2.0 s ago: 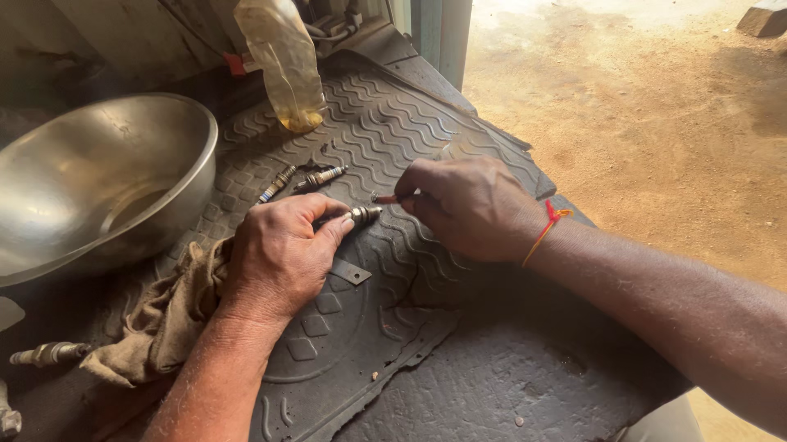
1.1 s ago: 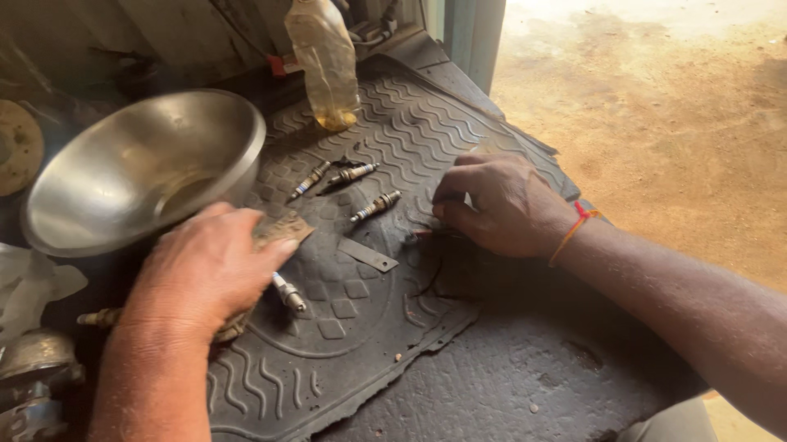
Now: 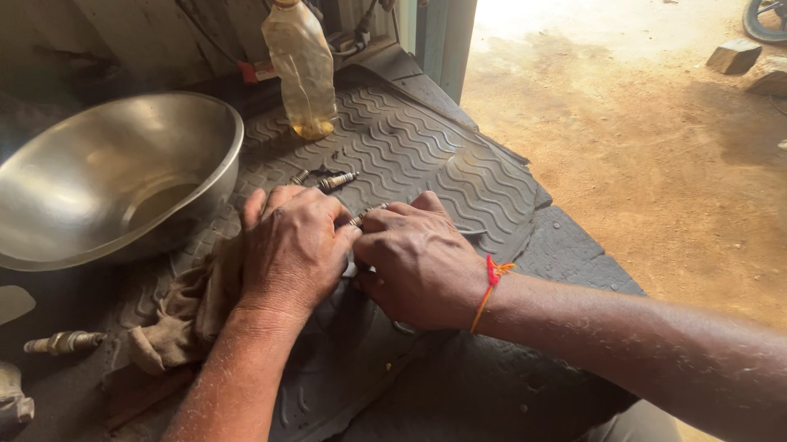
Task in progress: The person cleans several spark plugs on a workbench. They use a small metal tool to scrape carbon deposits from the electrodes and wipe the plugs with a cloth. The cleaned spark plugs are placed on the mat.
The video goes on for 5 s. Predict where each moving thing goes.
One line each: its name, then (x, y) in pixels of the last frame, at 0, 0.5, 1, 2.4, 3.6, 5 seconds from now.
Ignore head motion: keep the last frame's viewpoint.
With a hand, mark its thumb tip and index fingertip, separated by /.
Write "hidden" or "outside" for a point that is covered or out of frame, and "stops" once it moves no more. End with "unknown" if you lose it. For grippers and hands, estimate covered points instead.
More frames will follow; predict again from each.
spark plug: (364, 216) (359, 206) (372, 192) stops
flat metal scraper blade: (360, 268) (423, 169) (429, 185) (402, 183) (398, 188) (397, 195)
left hand: (355, 228)/(343, 222) (353, 203)/(346, 193) (366, 174)/(364, 172) (366, 172)/(362, 175) (370, 171)/(365, 178) (376, 170)/(355, 187)
right hand: (360, 287)/(370, 273) (437, 163)/(442, 157) (430, 185)/(426, 174) (413, 180)/(408, 171) (407, 188)/(406, 185) (407, 198)/(406, 196)

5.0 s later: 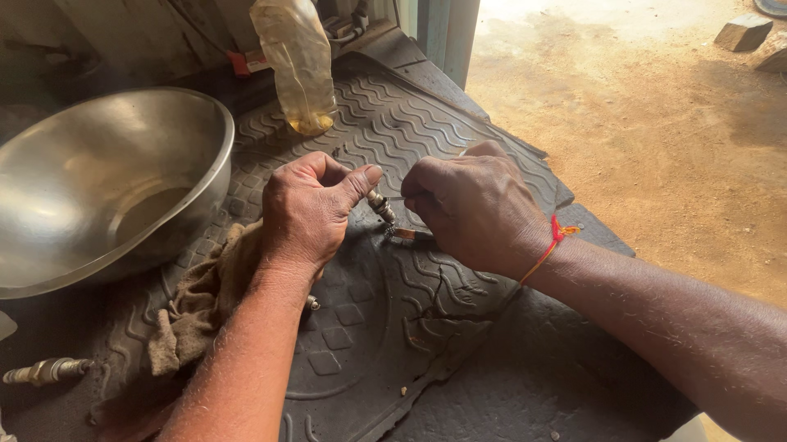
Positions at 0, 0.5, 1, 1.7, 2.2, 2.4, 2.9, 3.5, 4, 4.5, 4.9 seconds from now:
flat metal scraper blade: (403, 199) (403, 204) (424, 185) (436, 174) (409, 191) (406, 195) (405, 198) (406, 196) (404, 199) (403, 202) (404, 189)
left hand: (378, 171)/(356, 190) (378, 169)/(346, 198) (371, 165)/(344, 197) (369, 163)/(341, 197) (369, 162)/(343, 195) (367, 161)/(340, 198) (367, 162)/(340, 196) (367, 163)/(344, 201) (361, 160)/(336, 206) stops
right hand: (414, 203)/(413, 201) (405, 209)/(411, 208) (436, 185)/(439, 185) (439, 161)/(451, 172) (410, 193)/(415, 189) (407, 198)/(412, 194) (407, 202)/(412, 199) (411, 195)/(417, 195) (404, 210)/(411, 210) (401, 199)/(407, 201) (407, 188)/(415, 189)

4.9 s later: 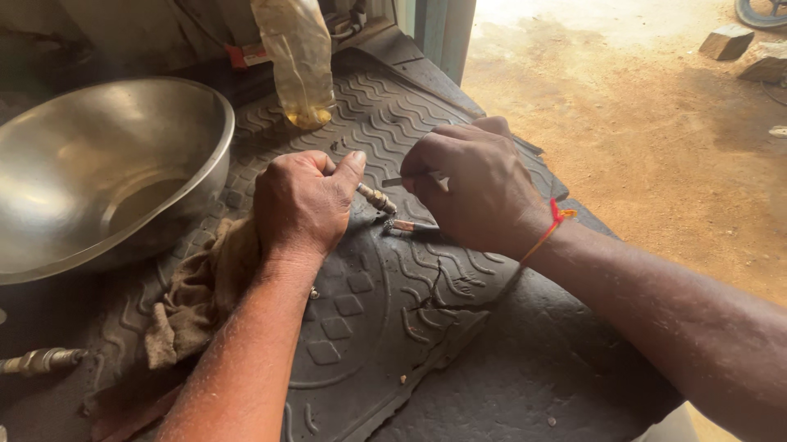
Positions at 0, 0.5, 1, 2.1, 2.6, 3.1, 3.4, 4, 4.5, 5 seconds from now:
left hand: (363, 151)/(333, 197) (356, 153)/(332, 201) (357, 155)/(333, 203) (361, 155)/(339, 196) (360, 153)/(338, 191) (362, 155)/(339, 192) (364, 154)/(343, 187) (360, 155)/(345, 184) (361, 151)/(348, 180) (364, 152)/(346, 176)

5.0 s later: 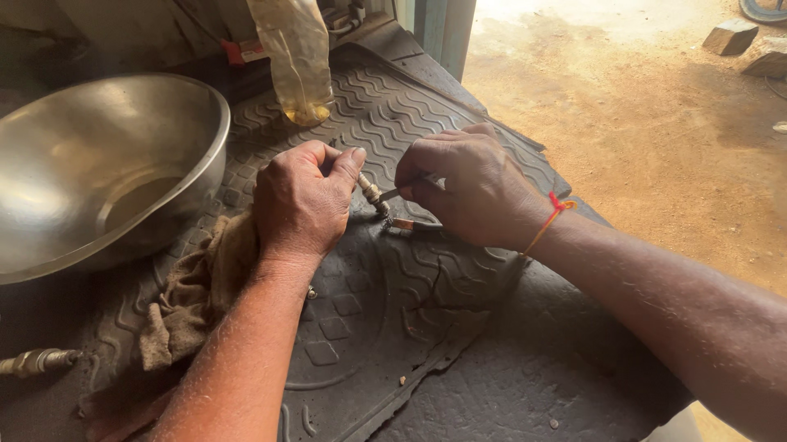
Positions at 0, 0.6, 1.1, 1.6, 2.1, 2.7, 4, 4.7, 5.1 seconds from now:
spark plug: (369, 190) (368, 191) (370, 190) (370, 188) (372, 189) (361, 179) (340, 160) (355, 177) (365, 190)
small paintbrush: (428, 226) (428, 226) (428, 226) (428, 226) (428, 226) (428, 225) (396, 171) (424, 159) (401, 152)
flat metal scraper blade: (397, 192) (398, 189) (397, 188) (399, 188) (421, 204) (446, 222) hidden hidden (405, 195)
left hand: (362, 149)/(345, 173) (361, 150)/(340, 175) (363, 149)/(347, 170) (366, 161)/(351, 174) (372, 161)/(352, 174) (357, 149)/(339, 165) (326, 127)/(314, 149) (344, 142)/(333, 163) (362, 158)/(345, 168)
right hand: (403, 190)/(411, 182) (403, 192)/(406, 185) (399, 193)/(402, 183) (403, 193)/(405, 184) (388, 209)/(392, 201) (434, 236)/(429, 220) (400, 179)/(398, 186) (438, 163)/(438, 161) (413, 200)/(409, 188)

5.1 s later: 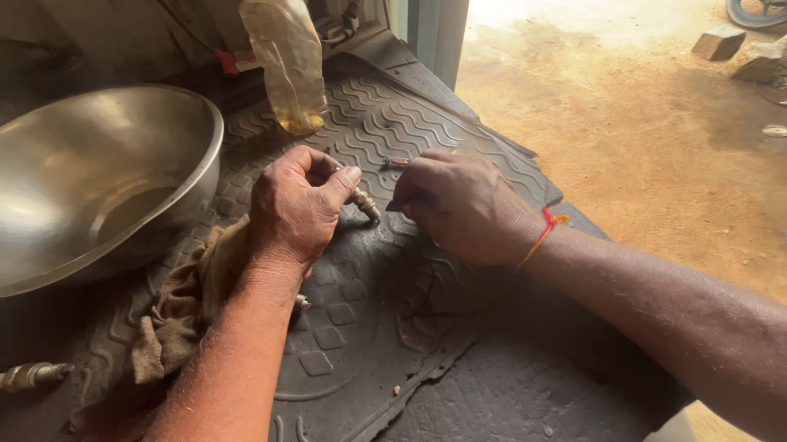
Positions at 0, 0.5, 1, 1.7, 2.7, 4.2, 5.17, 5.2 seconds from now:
flat metal scraper blade: (400, 204) (391, 188) (386, 196) (384, 201) (394, 191) (388, 200) stops
left hand: (356, 168)/(340, 177) (361, 170)/(356, 177) (364, 169)/(353, 179) (370, 168)/(353, 181) (365, 167)/(352, 184) (372, 165)/(343, 192) stops
right hand: (407, 209)/(403, 197) (397, 190)/(398, 179) (390, 199)/(392, 189) (388, 209)/(385, 198) (401, 198)/(393, 189) (392, 205)/(387, 201) stops

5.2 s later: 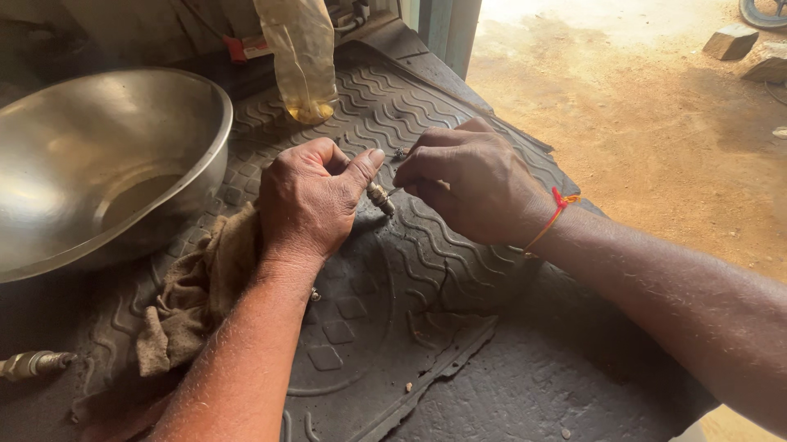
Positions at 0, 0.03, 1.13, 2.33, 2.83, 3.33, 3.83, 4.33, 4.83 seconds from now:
left hand: (379, 152)/(347, 184) (379, 152)/(347, 183) (378, 152)/(346, 185) (381, 158)/(372, 167) (379, 159)/(372, 169) (384, 160)/(370, 174) (386, 158)/(364, 177) stops
right hand: (407, 193)/(400, 185) (407, 193)/(399, 186) (400, 199)/(394, 197) (416, 185)/(410, 183) (411, 184)/(406, 183) (402, 199)/(392, 196) (411, 187)/(405, 181) (401, 209)/(396, 204) (406, 190)/(400, 187)

